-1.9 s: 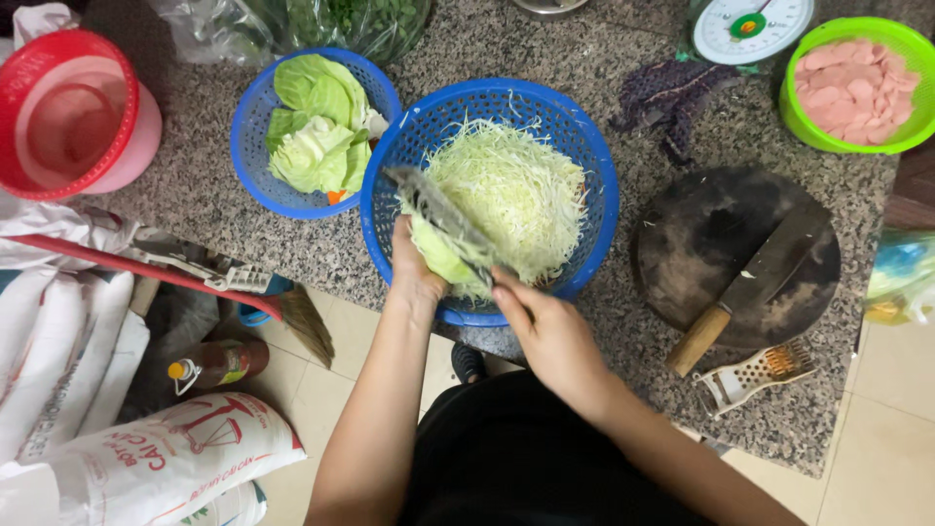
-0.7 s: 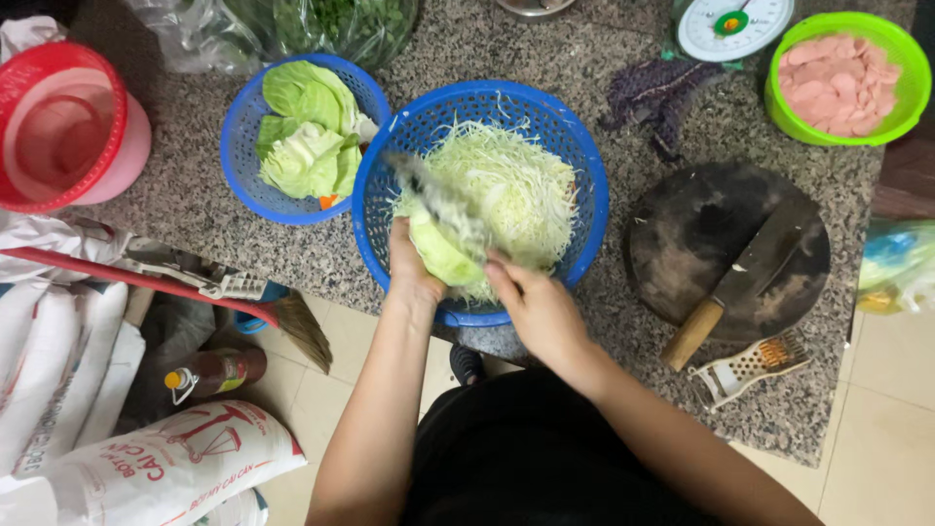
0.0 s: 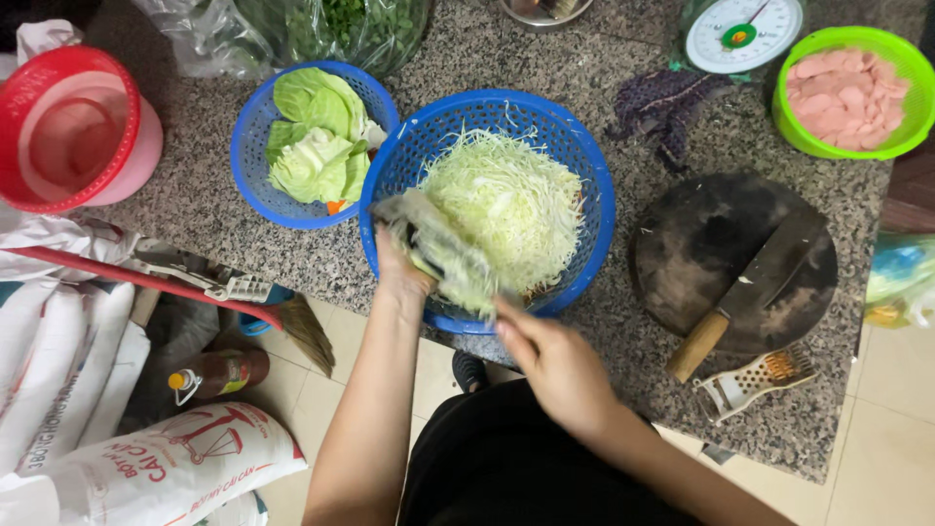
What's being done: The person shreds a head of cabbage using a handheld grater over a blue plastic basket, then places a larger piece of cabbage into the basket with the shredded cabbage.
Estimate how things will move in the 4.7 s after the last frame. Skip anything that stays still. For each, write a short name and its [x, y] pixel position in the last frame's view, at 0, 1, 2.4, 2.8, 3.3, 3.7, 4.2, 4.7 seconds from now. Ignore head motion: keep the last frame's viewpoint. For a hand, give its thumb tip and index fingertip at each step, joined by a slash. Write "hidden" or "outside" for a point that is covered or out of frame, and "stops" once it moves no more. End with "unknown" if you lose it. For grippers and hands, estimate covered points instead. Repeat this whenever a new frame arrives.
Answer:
pale green cabbage wedge: [428, 248] [431, 256] [438, 262] [435, 265] [430, 265] [434, 259] [452, 252] [442, 254]
wooden-handled cabbage shredder blade: [441, 254] [447, 239] [442, 269] [439, 250] [435, 252] [438, 240] [441, 218] [450, 263]
left hand: [389, 214]/[432, 200] [402, 220]/[438, 206] [393, 223]/[425, 208] [403, 224]/[438, 207] [397, 226]/[428, 211] [398, 223]/[433, 209] [417, 222]/[449, 209] [412, 217]/[442, 202]
right hand: [499, 322]/[494, 293] [493, 303]/[492, 278] [509, 358]/[508, 308] [510, 330]/[504, 302] [492, 323]/[490, 295] [496, 319]/[494, 293] [498, 295]/[496, 271] [518, 337]/[513, 308]

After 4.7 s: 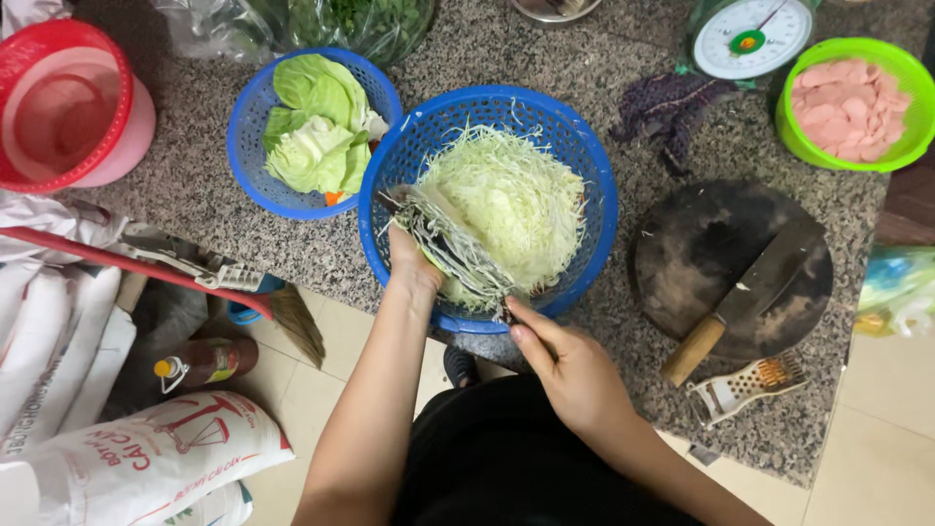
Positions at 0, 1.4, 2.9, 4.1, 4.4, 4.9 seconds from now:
wooden-handled cabbage shredder blade: [451, 248] [451, 248] [448, 202] [474, 186] stops
left hand: [409, 201]/[441, 188] [398, 201]/[427, 189] [404, 222]/[435, 206] [414, 207]/[422, 211] [415, 209]/[403, 214] [406, 227]/[433, 218]
right hand: [517, 326]/[512, 297] [514, 323]/[509, 292] [501, 269]/[498, 249] [479, 242]/[485, 238] [480, 239]/[494, 224] [538, 198]/[533, 203]

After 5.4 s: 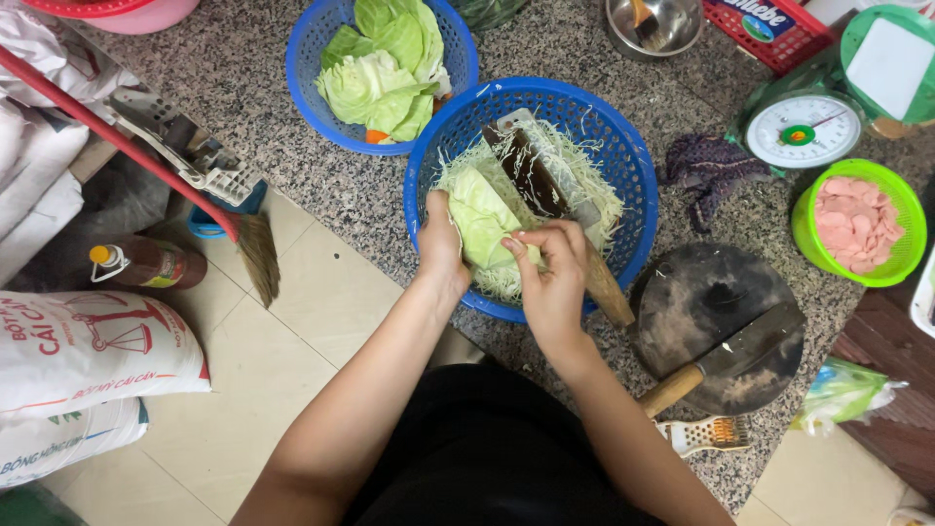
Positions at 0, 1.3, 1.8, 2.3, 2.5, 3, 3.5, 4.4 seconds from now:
pale green cabbage wedge: [484, 215] [482, 217] [476, 203] [465, 205] [462, 221] [469, 203] [476, 200] [454, 205]
wooden-handled cabbage shredder blade: [538, 175] [540, 151] [523, 185] [501, 179] [498, 194] [507, 173] [524, 177] [518, 182]
left hand: [443, 188]/[473, 190] [450, 179]/[484, 177] [449, 163]/[481, 162] [442, 153]/[475, 153] [442, 158]/[477, 154] [442, 153]/[482, 153] [448, 146]/[481, 146] [433, 144]/[469, 141]
right hand: [506, 240]/[518, 233] [552, 220]/[587, 182] [540, 270]/[553, 248] [532, 275]/[530, 247] [530, 295]/[528, 265] [533, 270]/[532, 244] [544, 270]/[544, 242] [539, 278]/[537, 250]

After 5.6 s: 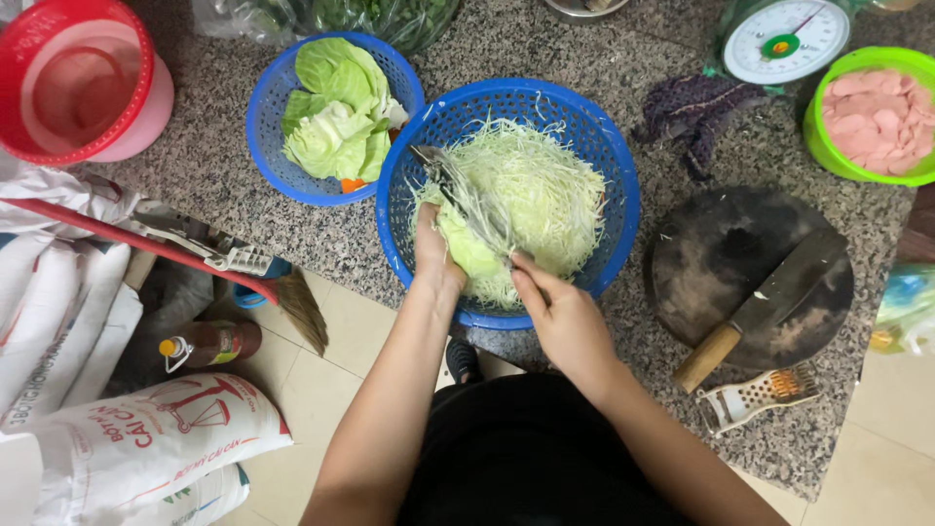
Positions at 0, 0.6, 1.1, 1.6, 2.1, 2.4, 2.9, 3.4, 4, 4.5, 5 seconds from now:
pale green cabbage wedge: [469, 241] [450, 245] [457, 242] [455, 240] [445, 243] [453, 239] [448, 238] [449, 229] [451, 233] [463, 237] [410, 211]
wooden-handled cabbage shredder blade: [466, 203] [467, 223] [472, 214] [473, 207] [462, 210] [473, 202] [470, 211] [461, 192] [464, 228] [477, 184] [499, 172]
left hand: [433, 202]/[462, 195] [413, 203]/[449, 190] [422, 197]/[458, 186] [421, 204]/[457, 193] [413, 194]/[447, 181] [420, 197]/[450, 188] [418, 197]/[449, 190] [420, 183]/[456, 171] [415, 181]/[444, 174] [433, 200]/[464, 189] [383, 181]/[376, 176]
right hand: [513, 275]/[512, 253] [521, 301]/[516, 277] [528, 294]/[523, 272] [525, 291]/[523, 276] [515, 295]/[511, 271] [521, 277]/[520, 256] [521, 289]/[517, 267] [516, 280]/[513, 259] [520, 311]/[516, 282] [526, 252]/[524, 234] [538, 268]/[556, 233]

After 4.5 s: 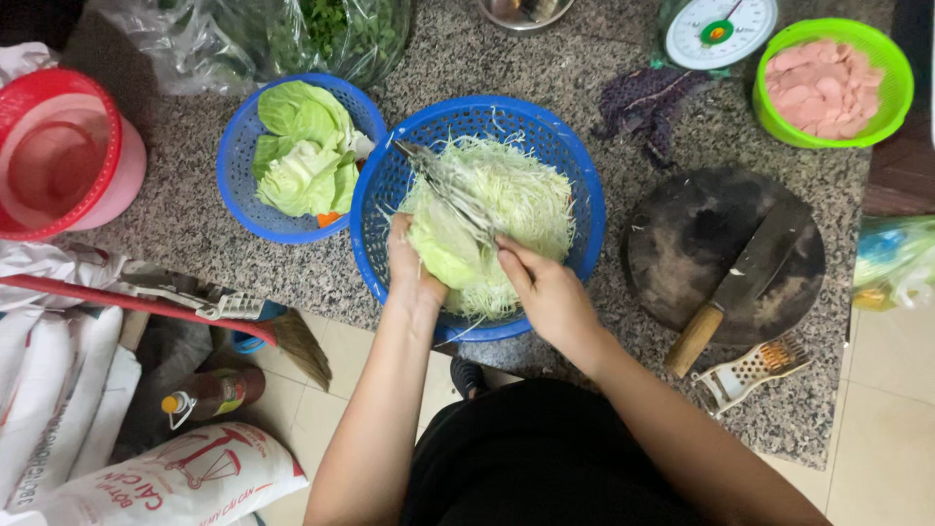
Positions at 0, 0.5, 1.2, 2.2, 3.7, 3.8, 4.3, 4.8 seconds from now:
pale green cabbage wedge: [444, 245] [387, 225] [391, 236] [416, 233] [420, 244] [434, 244] [409, 248] [424, 248]
wooden-handled cabbage shredder blade: [450, 193] [470, 179] [515, 145] [480, 203] [430, 221] [439, 195] [418, 228] [425, 214]
left hand: [411, 212]/[441, 198] [356, 198]/[351, 193] [342, 207]/[369, 198] [380, 207]/[415, 199] [387, 207]/[417, 197] [395, 208]/[421, 204] [374, 206]/[402, 197] [385, 202]/[417, 190]
right hand: [502, 256]/[501, 238] [516, 271]/[532, 234] [455, 293]/[461, 290] [520, 279]/[533, 245] [479, 288]/[481, 267] [482, 261]/[486, 248] [478, 299]/[478, 279] [479, 285]/[482, 272]

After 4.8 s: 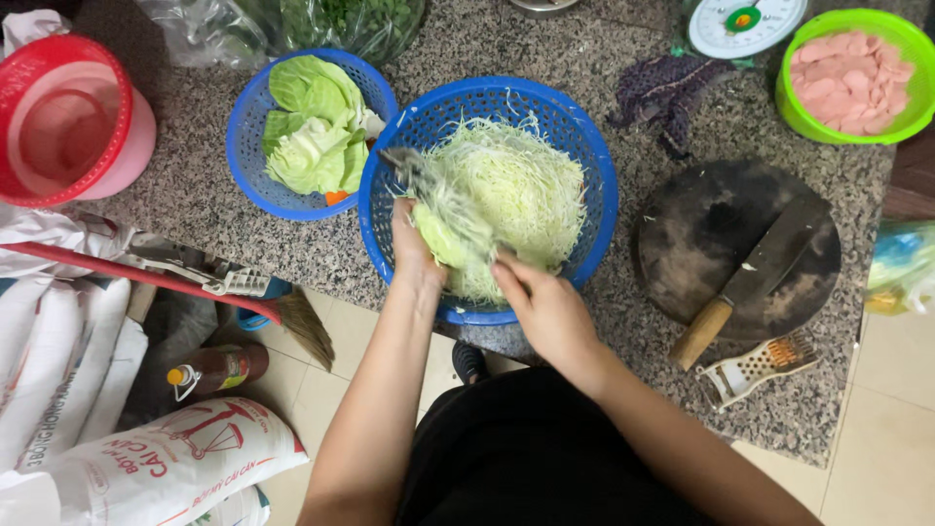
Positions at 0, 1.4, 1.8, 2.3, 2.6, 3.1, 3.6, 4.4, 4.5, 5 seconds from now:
wooden-handled cabbage shredder blade: [446, 203] [454, 222] [430, 232] [446, 201] [441, 233] [443, 203] [443, 244] [437, 223] [448, 187] [437, 213]
right hand: [499, 275]/[501, 263] [525, 311]/[521, 281] [503, 313]/[495, 284] [501, 278]/[496, 255] [504, 316]/[498, 288] [494, 266]/[493, 243] [513, 321]/[508, 292] [499, 296]/[494, 269] [495, 254]/[493, 234] [496, 289]/[494, 263]

